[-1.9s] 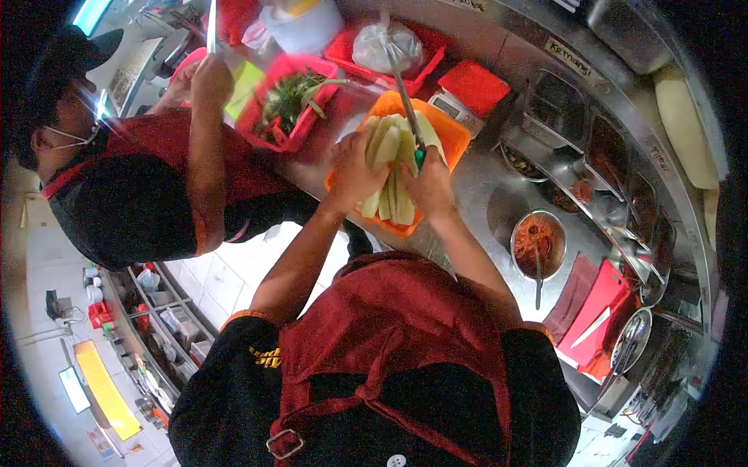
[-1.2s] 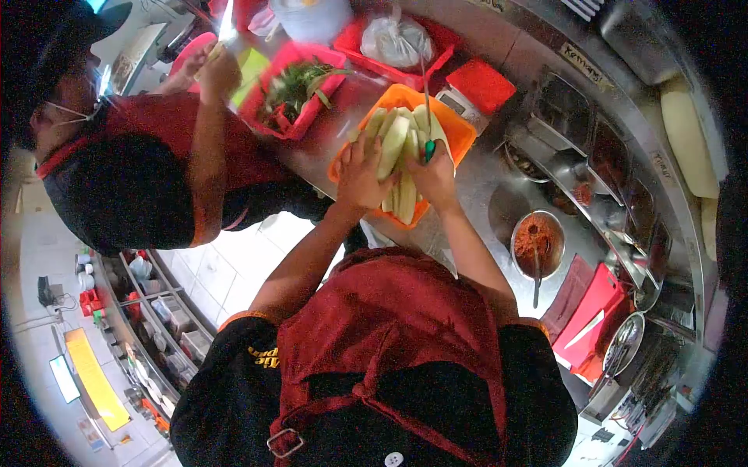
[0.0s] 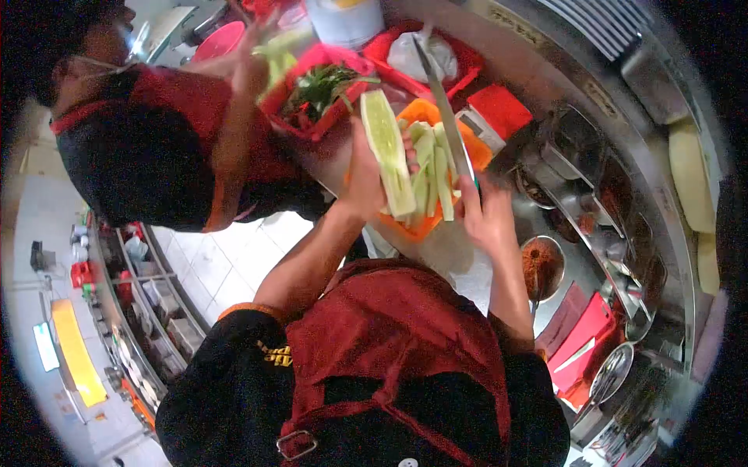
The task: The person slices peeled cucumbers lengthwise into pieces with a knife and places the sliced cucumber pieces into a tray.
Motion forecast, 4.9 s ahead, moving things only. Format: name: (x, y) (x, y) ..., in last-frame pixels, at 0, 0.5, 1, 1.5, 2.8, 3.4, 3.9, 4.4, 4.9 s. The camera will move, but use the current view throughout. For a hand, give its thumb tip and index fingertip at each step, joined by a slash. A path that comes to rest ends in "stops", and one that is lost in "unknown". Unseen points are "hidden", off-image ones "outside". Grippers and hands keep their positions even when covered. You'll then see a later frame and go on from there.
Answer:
green-handled knife: (448, 123) (428, 148) (432, 121) (450, 122) (434, 78) (418, 63) (379, 75) (370, 159) (443, 91)
peeled cucumber half: (387, 152) (372, 94) (397, 98) (420, 114) (447, 141) (446, 144) (430, 131) (419, 131) (403, 143)
left hand: (358, 117)/(407, 130) (342, 47)/(378, 58) (346, 49)/(405, 65) (347, 35)/(436, 36) (383, 57)/(449, 71) (390, 47)/(434, 48) (403, 121)/(408, 74) (437, 155)/(418, 115) (409, 169)/(395, 142)
right hand: (459, 182)/(459, 183) (442, 222)/(443, 200) (444, 206)/(445, 192) (449, 201)/(454, 170) (445, 158)/(438, 128) (439, 143)/(434, 106) (428, 131)/(441, 110) (452, 68)/(469, 73) (464, 132)/(476, 122)

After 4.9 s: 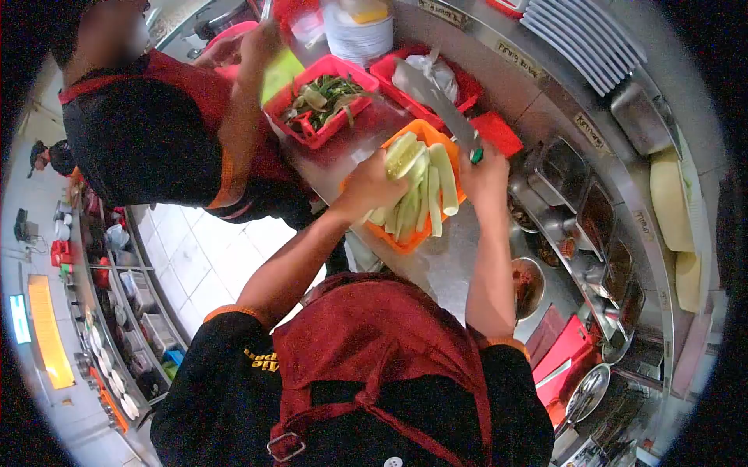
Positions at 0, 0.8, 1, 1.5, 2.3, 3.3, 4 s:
green-handled knife: (446, 113) (439, 165) (430, 170) (453, 205) (491, 165) (484, 160) (515, 175)
left hand: (407, 182)/(396, 156) (411, 180)/(399, 143) (410, 181)/(397, 144) (405, 169)/(394, 161) (433, 177)/(421, 168) (422, 213)/(425, 185) (413, 170)/(406, 141)
right hand: (461, 152)/(473, 144) (431, 210)/(447, 209) (429, 217)/(448, 212) (434, 219)/(446, 220) (457, 206)/(466, 215) (457, 203)/(475, 195) (461, 213)/(468, 220)

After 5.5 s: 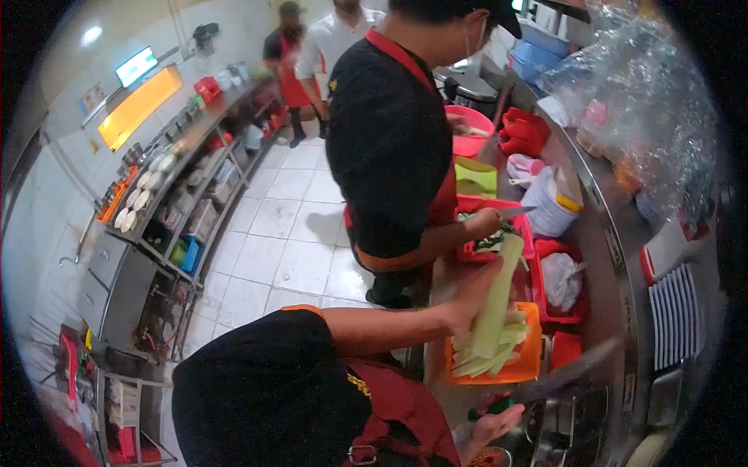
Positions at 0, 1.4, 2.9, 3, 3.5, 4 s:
green-handled knife: (543, 385) (574, 404) (577, 377) (575, 375) (563, 375) (559, 373)
large peeled cucumber: (497, 298) (565, 310) (600, 313) (601, 311) (604, 312) (606, 306)
left hand: (503, 269)/(512, 289) (571, 259)/(579, 280) (607, 263)/(620, 290) (606, 263)/(622, 290) (616, 263)/(630, 293) (615, 251)/(630, 284)
right hand: (523, 408)/(502, 399) (511, 429)/(516, 419) (517, 412)/(526, 404) (516, 411)/(525, 404) (511, 410)/(521, 403) (507, 407)/(519, 402)

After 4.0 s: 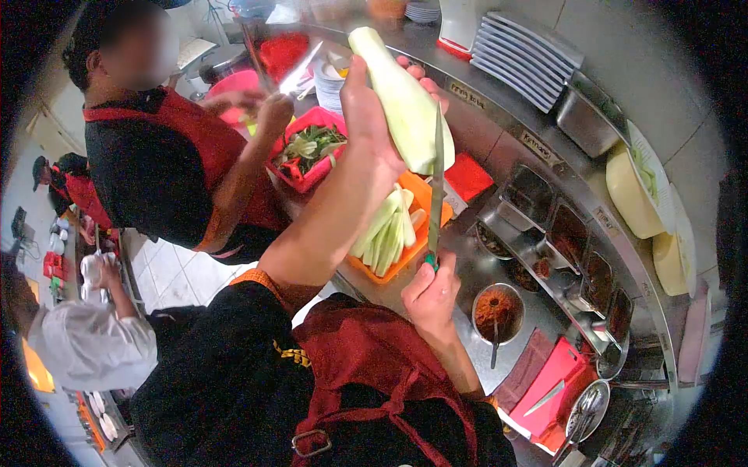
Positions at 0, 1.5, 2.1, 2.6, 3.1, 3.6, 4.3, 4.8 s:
green-handled knife: (437, 193) (471, 154) (446, 145) (433, 106) (404, 96) (366, 127) (345, 124) (421, 151)
large peeled cucumber: (402, 102) (445, 150) (433, 148) (432, 161) (411, 146) (387, 162) (353, 178) (362, 213)
left hand: (360, 55)/(405, 63) (405, 74)/(462, 107) (379, 36)/(441, 82) (381, 59)/(438, 100) (364, 70)/(417, 100) (409, 173)/(397, 136) (368, 195)/(367, 149) (372, 220)/(369, 191)
right hand: (420, 262)/(430, 248) (433, 243)/(436, 219) (424, 242)/(432, 217) (408, 213)/(412, 191) (400, 198)/(409, 178) (415, 189)/(431, 184) (410, 162)/(427, 156) (422, 184)/(430, 189)

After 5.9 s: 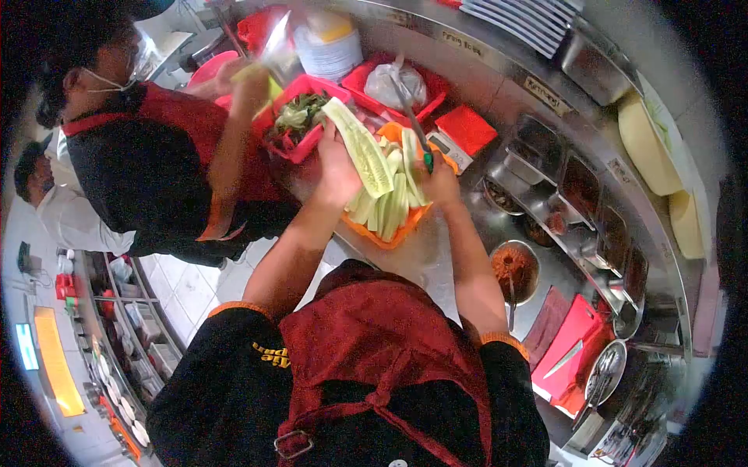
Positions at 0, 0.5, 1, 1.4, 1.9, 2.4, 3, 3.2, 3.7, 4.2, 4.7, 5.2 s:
green-handled knife: (415, 123) (404, 161) (396, 160) (404, 172) (401, 162) (378, 132) (380, 103) (373, 104) (369, 70) (348, 70) (341, 76) (320, 123)
large peeled cucumber: (360, 148) (336, 113) (346, 103) (351, 97) (359, 113) (345, 112) (373, 128) (369, 128) (388, 138) (392, 136) (383, 119) (363, 142)
left hand: (332, 116)/(363, 121) (287, 83)/(328, 80) (305, 66)/(333, 65) (301, 52)/(333, 51) (284, 60)/(341, 58) (254, 67)/(324, 58) (304, 72)/(373, 72) (281, 58)/(351, 52) (304, 66)/(365, 67) (300, 69)/(363, 64) (309, 62)/(361, 62) (387, 155)/(381, 142)
right hand: (418, 162)/(430, 160) (418, 207)/(416, 207) (410, 217)/(411, 216) (413, 222)/(413, 221) (415, 223)/(414, 221) (400, 201)/(400, 198) (395, 179)/(390, 155) (398, 182)/(390, 158) (388, 172)/(388, 145) (384, 143)/(381, 115) (370, 113)/(375, 96) (389, 133)/(409, 113)

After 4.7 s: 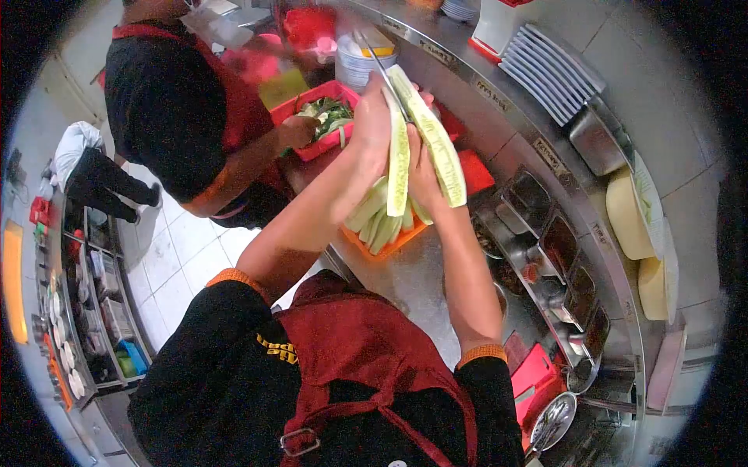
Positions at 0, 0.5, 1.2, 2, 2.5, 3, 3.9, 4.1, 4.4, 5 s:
green-handled knife: (393, 93) (360, 127) (416, 130) (415, 178) (421, 182) (448, 179) (489, 164) (464, 147) (438, 184) (452, 173)
large peeled cucumber: (417, 140) (392, 154) (374, 180) (381, 185) (376, 194) (376, 194) hidden hidden hidden hidden
peeled cucumber half: (422, 199) (422, 199) (422, 199) (419, 192) (417, 188) (434, 195) (432, 163) (408, 147) (383, 117) (391, 120)
left hand: (372, 72)/(415, 87) (410, 171)/(408, 159) (386, 197)/(378, 174) (381, 190)/(381, 170) (370, 231)/(354, 202) (373, 252)/(361, 235) (386, 163)/(415, 175) (382, 118)/(417, 131) (358, 89)/(388, 99) (369, 88)/(395, 99)
right hand: (408, 132)/(414, 119) (416, 154)/(438, 141) (431, 165)/(449, 163) (407, 206)/(419, 214) (423, 212)/(439, 206) (439, 216)/(456, 215) (434, 195)/(454, 196) (418, 191)/(437, 193) (440, 210)/(434, 219) (441, 216)/(429, 224)

